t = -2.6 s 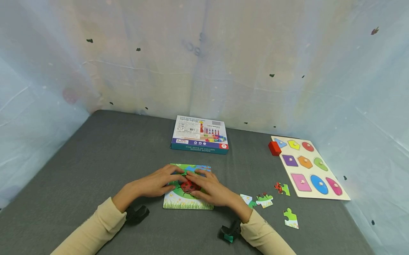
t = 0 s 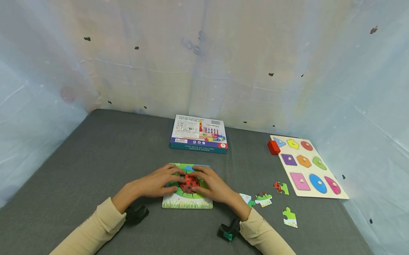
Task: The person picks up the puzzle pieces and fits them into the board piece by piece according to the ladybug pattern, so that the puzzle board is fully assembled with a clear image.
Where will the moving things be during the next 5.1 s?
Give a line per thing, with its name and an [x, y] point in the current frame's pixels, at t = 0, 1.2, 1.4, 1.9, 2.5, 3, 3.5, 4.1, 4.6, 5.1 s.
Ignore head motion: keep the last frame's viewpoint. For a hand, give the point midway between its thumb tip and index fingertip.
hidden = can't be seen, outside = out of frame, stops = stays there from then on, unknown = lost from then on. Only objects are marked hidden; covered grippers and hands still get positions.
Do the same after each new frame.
left hand: [179, 187] [183, 194] stops
right hand: [188, 183] [188, 183] [193, 181] [223, 175] [253, 172] [270, 171] [277, 174] [279, 182] [276, 187] [275, 186]

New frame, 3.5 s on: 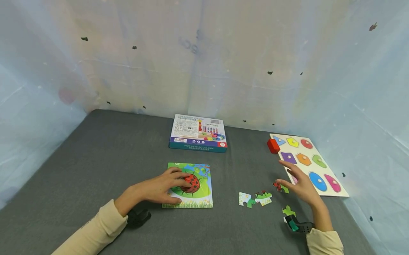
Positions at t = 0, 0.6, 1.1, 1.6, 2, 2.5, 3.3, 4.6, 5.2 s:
red and green puzzle piece: [281, 187] [281, 187] [281, 185] [280, 185] [266, 179] [231, 178] [202, 183] stops
right hand: [277, 173] [279, 180] [276, 186] [275, 185] [262, 181] [226, 180] [197, 186] [195, 187] [199, 185]

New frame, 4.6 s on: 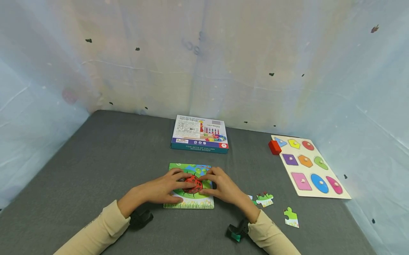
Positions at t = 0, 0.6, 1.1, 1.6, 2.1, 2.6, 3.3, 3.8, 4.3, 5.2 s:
left hand: [187, 193] [187, 193] [187, 193] [187, 193] [186, 193] [186, 193] [178, 193] [174, 193] stops
right hand: [196, 188] [201, 186] [203, 182] [201, 181] [200, 185] [200, 185] [200, 185] [201, 185] [233, 182] [244, 202]

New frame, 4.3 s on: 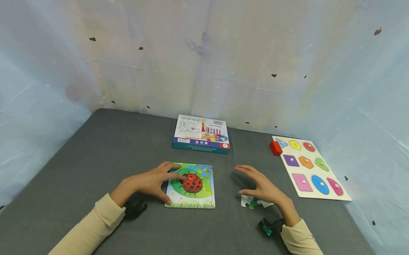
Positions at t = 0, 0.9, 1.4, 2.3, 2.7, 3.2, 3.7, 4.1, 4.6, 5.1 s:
white and dark green corner puzzle piece: [248, 202] [249, 200] [244, 197] [212, 186] [207, 184] [205, 183] [195, 186] [182, 194] [177, 196] [176, 197]
right hand: [234, 182] [244, 203] [240, 199] [209, 188] [203, 185] [202, 185] [192, 187] [179, 193] [173, 195] [177, 196]

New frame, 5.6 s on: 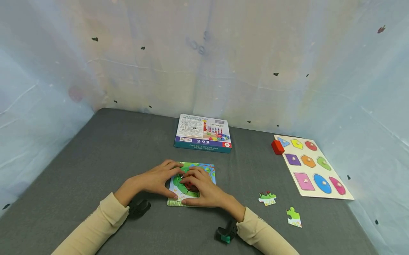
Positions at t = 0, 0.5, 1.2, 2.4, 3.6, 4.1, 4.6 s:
right hand: [179, 194] [178, 194] [178, 195] [248, 190] [265, 201] [265, 199] [264, 198]

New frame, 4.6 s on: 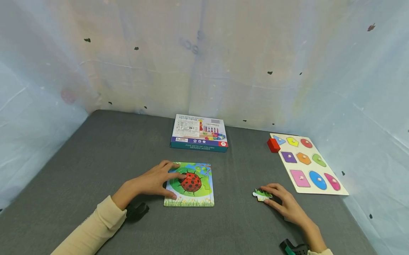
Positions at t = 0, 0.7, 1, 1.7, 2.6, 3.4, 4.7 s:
green and white edge puzzle piece with ladybug legs: [262, 195] [233, 186] [215, 185] [192, 190] [189, 197] stops
right hand: [261, 196] [231, 187] [211, 187] [189, 193] [186, 196] [184, 198] [189, 195]

